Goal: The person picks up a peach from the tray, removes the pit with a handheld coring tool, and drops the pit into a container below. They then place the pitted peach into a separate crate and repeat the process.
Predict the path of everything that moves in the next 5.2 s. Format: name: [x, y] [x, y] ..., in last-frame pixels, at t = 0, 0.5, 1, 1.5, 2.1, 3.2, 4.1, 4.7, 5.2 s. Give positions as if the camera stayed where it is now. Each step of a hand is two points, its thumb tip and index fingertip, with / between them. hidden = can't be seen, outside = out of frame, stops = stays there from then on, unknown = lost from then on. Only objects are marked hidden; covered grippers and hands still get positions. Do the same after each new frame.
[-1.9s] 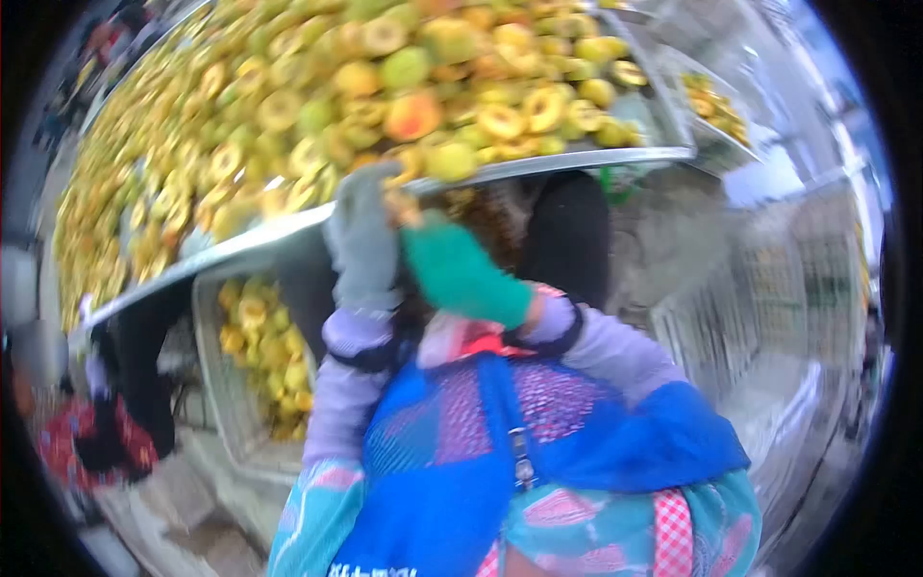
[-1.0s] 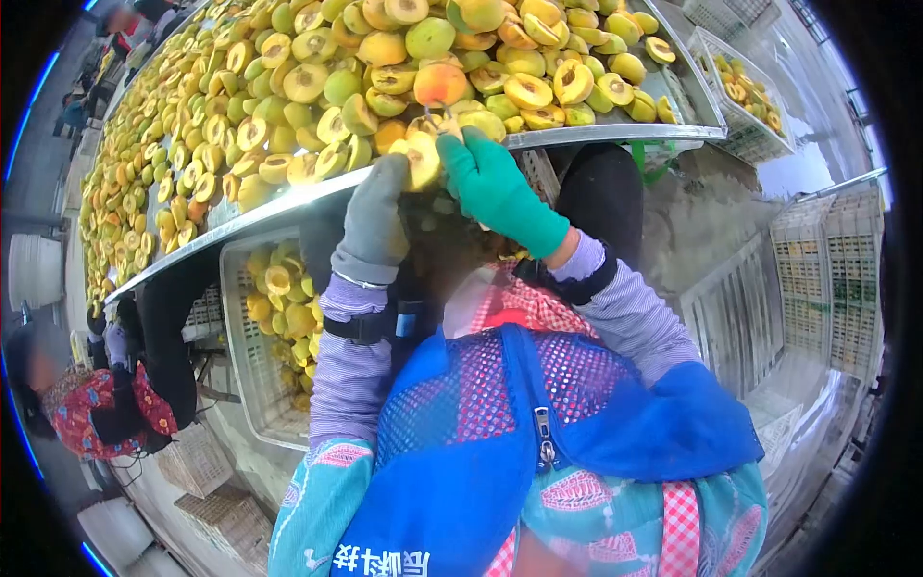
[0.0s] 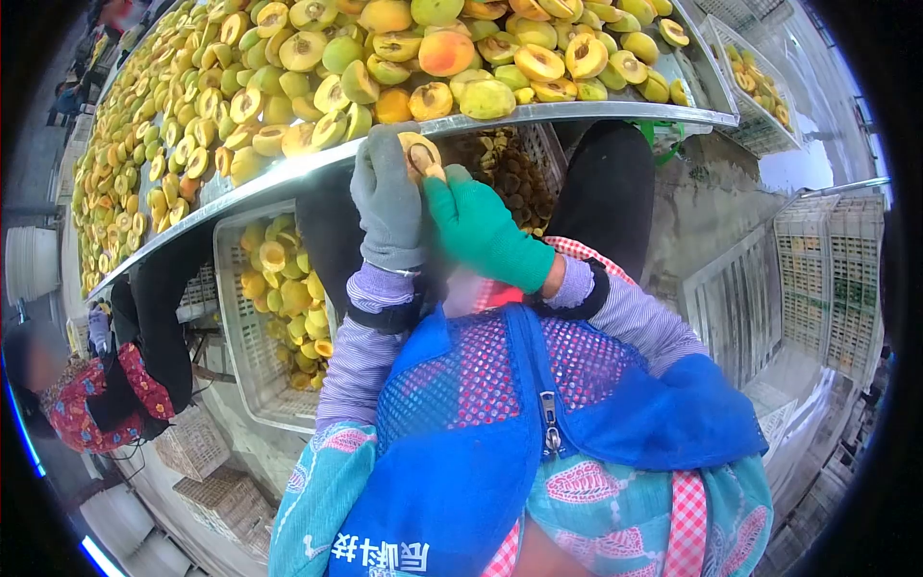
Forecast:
coring tool with pale wooden handle: [434, 173] [448, 219] [443, 223] [389, 252] [461, 198] [423, 175] [468, 210] [404, 152] [399, 171]
yellow peach half: [418, 156] [423, 158] [424, 154] [351, 183] hidden hidden hidden hidden hidden
yellow peach half: [329, 131] [329, 131] [329, 131] [329, 131] [331, 128] [414, 152] hidden hidden hidden
orange-yellow peach half: hidden hidden hidden hidden hidden hidden hidden [361, 148] [388, 148]
left hand: [384, 133]/[412, 131] [399, 119]/[424, 136] [399, 113]/[430, 131] [309, 157]/[350, 149] [318, 132]/[339, 105] [379, 123]/[411, 128] [284, 126]/[265, 121] [318, 124]/[358, 112] [354, 125]/[377, 119]
right hand: [427, 192]/[440, 190] [435, 176]/[422, 215] [425, 166]/[415, 211] [364, 210]/[374, 265] [441, 160]/[441, 188] [412, 189]/[419, 189] [457, 169]/[446, 199] [398, 172]/[418, 167] [398, 209]/[392, 177]

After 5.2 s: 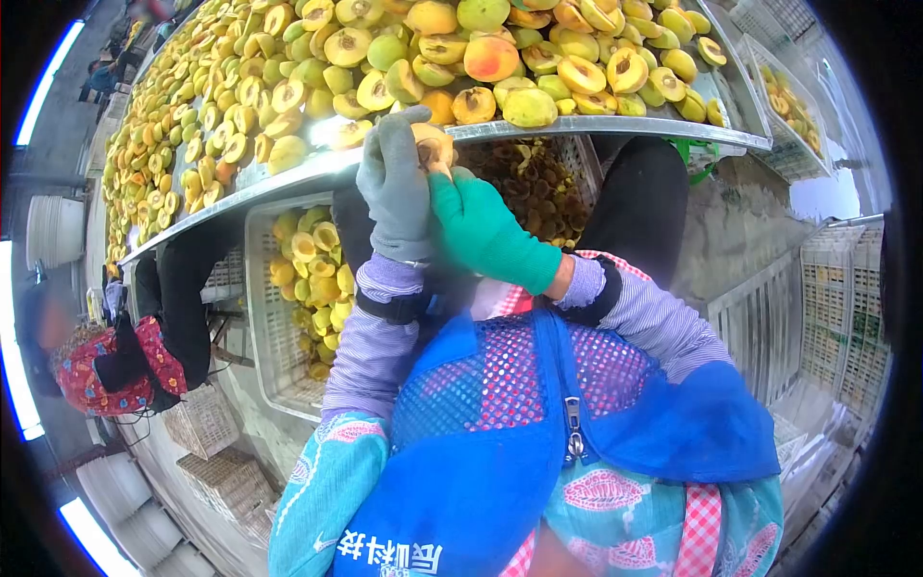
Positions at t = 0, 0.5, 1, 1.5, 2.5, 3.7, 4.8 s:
coring tool with pale wooden handle: [440, 172] [459, 246] [469, 218] [432, 252] [393, 159] [463, 230] [507, 231]
orange-yellow peach half: [431, 149] [442, 156] [452, 154] [399, 183] hidden hidden hidden
yellow peach half: hidden hidden hidden hidden [368, 128] [442, 159] hidden
left hand: [398, 123]/[421, 119] [435, 128]/[440, 133] [432, 108]/[466, 135] [348, 152]/[404, 161] [323, 113]/[372, 94] [411, 116]/[451, 133] [286, 138]/[260, 150]
right hand: [436, 209]/[433, 177] [435, 190]/[444, 222] [456, 169]/[451, 209] [409, 203]/[406, 247] [385, 172]/[407, 171] [444, 182]/[438, 220] [496, 195]/[488, 219]

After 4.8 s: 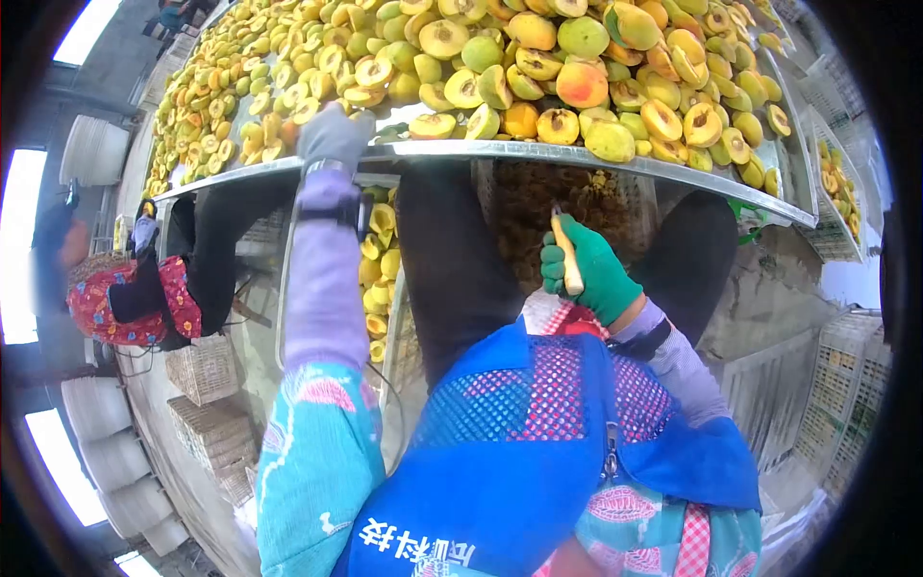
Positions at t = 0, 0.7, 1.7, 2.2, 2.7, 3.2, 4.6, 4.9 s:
coring tool with pale wooden handle: [567, 251] [511, 159] [535, 247] [537, 242] [579, 249] [543, 170] [512, 237] [521, 237]
yellow peach half: hidden [491, 148] [521, 176] [526, 171] hidden hidden hidden hidden
orange-yellow peach half: [431, 127] [431, 127] [431, 127] [431, 127] [431, 127] [448, 117] [526, 175] [530, 171]
peach pit with yellow flesh: hidden hidden hidden hidden [545, 211] [537, 162] hidden hidden
left hand: [368, 113]/[337, 119] [480, 130]/[491, 120] [507, 130]/[533, 155] [512, 127]/[535, 148] [357, 158]/[352, 168] [454, 104]/[450, 94] [514, 138]/[536, 148] [517, 119]/[546, 138]
right hand: [564, 215]/[552, 237] [505, 172]/[517, 176] [523, 197]/[512, 229] [533, 191]/[512, 232] [574, 210]/[559, 238] [532, 178]/[541, 173] [515, 196]/[495, 227] [522, 188]/[507, 225]

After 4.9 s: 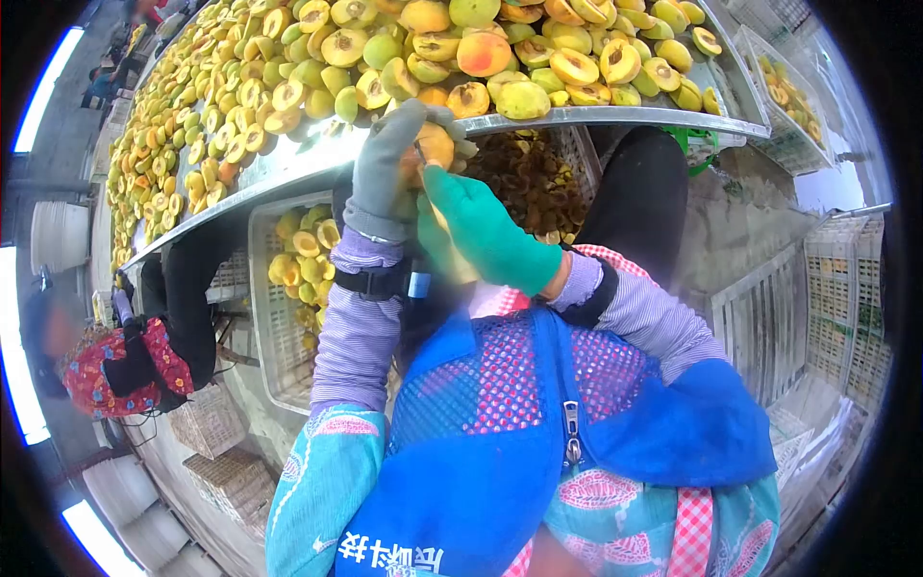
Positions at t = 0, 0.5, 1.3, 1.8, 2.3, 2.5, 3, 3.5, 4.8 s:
coring tool with pale wooden handle: [440, 216] [468, 214] [489, 212] [428, 143] [423, 170] [437, 223] [430, 225] [516, 216] [425, 160]
yellow peach half: [372, 89] [372, 89] [372, 89] [372, 89] [372, 89] [372, 89] [372, 89] [372, 89] [413, 139]
left hand: [404, 103]/[444, 114] [417, 102]/[460, 120] [361, 100]/[345, 85] [385, 100]/[410, 94] [379, 106]/[422, 113] [382, 107]/[424, 120] [389, 106]/[427, 122] [293, 190]/[278, 189] [400, 125]/[395, 113]
right hand: [427, 168]/[424, 208] [452, 163]/[437, 202] [474, 178]/[471, 205] [424, 154]/[438, 156] [413, 168]/[416, 190] [419, 164]/[412, 204] [406, 170]/[400, 202] [502, 176]/[493, 204] [414, 176]/[428, 168]

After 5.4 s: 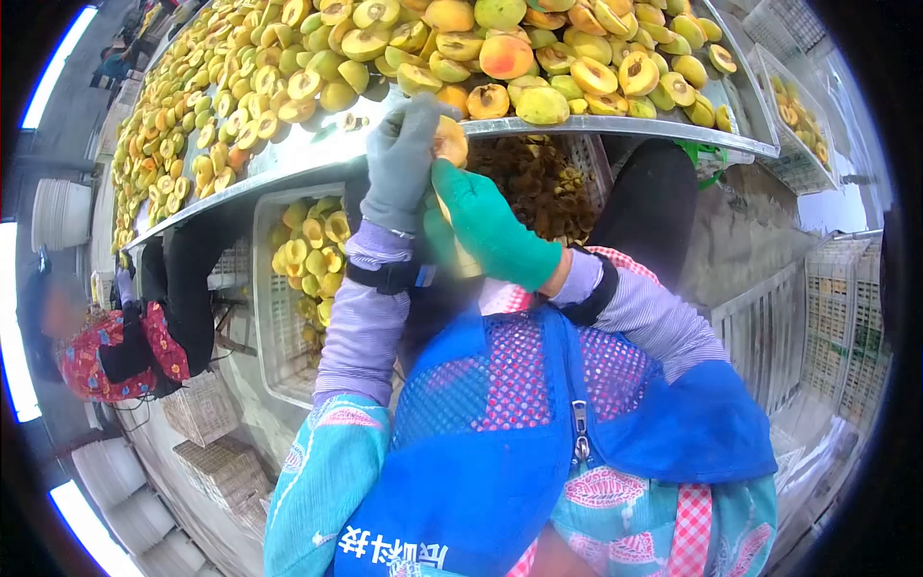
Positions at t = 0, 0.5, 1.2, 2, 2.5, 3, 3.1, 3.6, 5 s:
coring tool with pale wooden handle: [450, 219] [471, 232] [468, 114] [456, 148] [471, 229] [482, 213] [479, 221] [513, 227] [462, 218]
yellow peach half: [448, 143] [314, 211] hidden hidden hidden hidden hidden hidden hidden
yellow peach half: hidden hidden [429, 101] [439, 138] [448, 145] [459, 140] [466, 149] hidden hidden
yellow peach half: hidden hidden hidden [403, 89] [403, 89] [403, 89] [403, 89] [403, 89] [435, 141]
left hand: [427, 100]/[449, 116] [281, 192]/[322, 184] [421, 95]/[418, 67] [411, 99]/[442, 94] [414, 108]/[451, 111] [435, 101]/[476, 125] [439, 108]/[482, 132] [309, 204]/[306, 213] [404, 109]/[440, 122]
right hand: [434, 163]/[427, 198] [454, 181]/[443, 228] [458, 117]/[461, 123] [448, 170]/[464, 161] [448, 168]/[439, 196] [468, 154]/[459, 193] [463, 168]/[453, 204] [499, 196]/[493, 221] [442, 164]/[434, 204]

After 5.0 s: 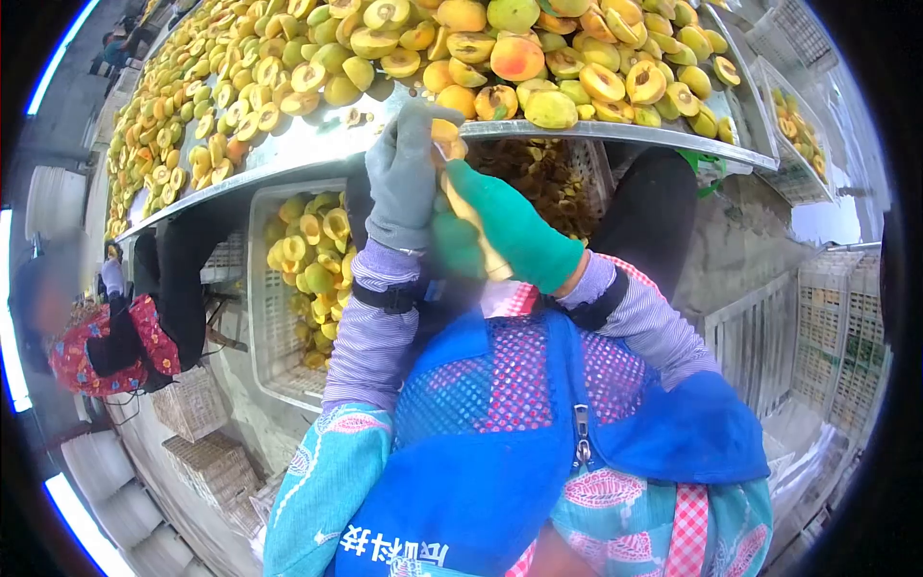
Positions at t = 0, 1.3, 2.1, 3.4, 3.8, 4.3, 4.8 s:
coring tool with pale wooden handle: [472, 221] [473, 137] [464, 146] [489, 234] [481, 238] [484, 227] [503, 181]
greenish-yellow peach half: hidden [425, 110] [438, 145] [465, 156] [468, 161] [312, 199] hidden
peach pit with yellow flesh: hidden hidden hidden hidden hidden [456, 164] [488, 125]
left hand: [416, 107]/[452, 122] [430, 95]/[442, 73] [455, 132]/[444, 104] [445, 117]/[478, 128] [453, 114]/[483, 146] [305, 172]/[311, 168] [345, 92]/[353, 65]
right hand: [453, 165]/[444, 205] [465, 88]/[453, 116] [458, 172]/[474, 163] [474, 174]/[463, 213] [472, 173]/[455, 215] [482, 182]/[470, 218] [485, 148]/[485, 169]

